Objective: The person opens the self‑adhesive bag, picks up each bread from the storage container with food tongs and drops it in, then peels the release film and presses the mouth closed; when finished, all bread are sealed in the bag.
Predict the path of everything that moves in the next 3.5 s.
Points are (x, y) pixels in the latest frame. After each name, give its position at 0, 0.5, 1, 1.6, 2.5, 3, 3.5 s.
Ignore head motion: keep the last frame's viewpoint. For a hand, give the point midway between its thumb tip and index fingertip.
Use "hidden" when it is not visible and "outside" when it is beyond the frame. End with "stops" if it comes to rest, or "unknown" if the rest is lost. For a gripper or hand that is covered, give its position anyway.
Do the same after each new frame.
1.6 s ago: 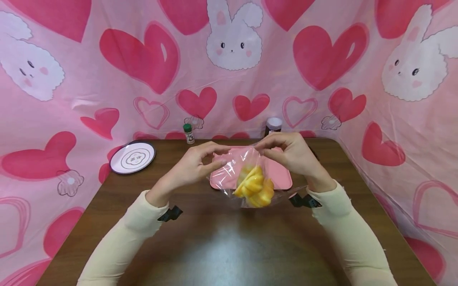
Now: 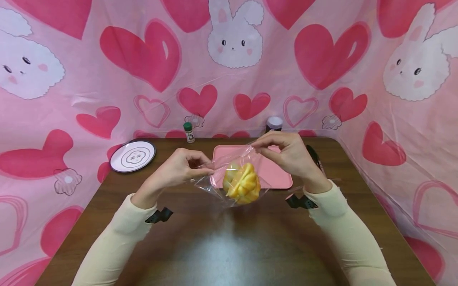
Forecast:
clear plastic bag of bread: (236, 179) (243, 173) (244, 172) (248, 175) (212, 181) (190, 190) (189, 185)
left hand: (212, 174) (203, 176) (198, 170) (221, 168) (195, 164) (180, 169) (180, 156)
right hand: (255, 148) (265, 141) (271, 138) (261, 144) (234, 159) (224, 167) (235, 162)

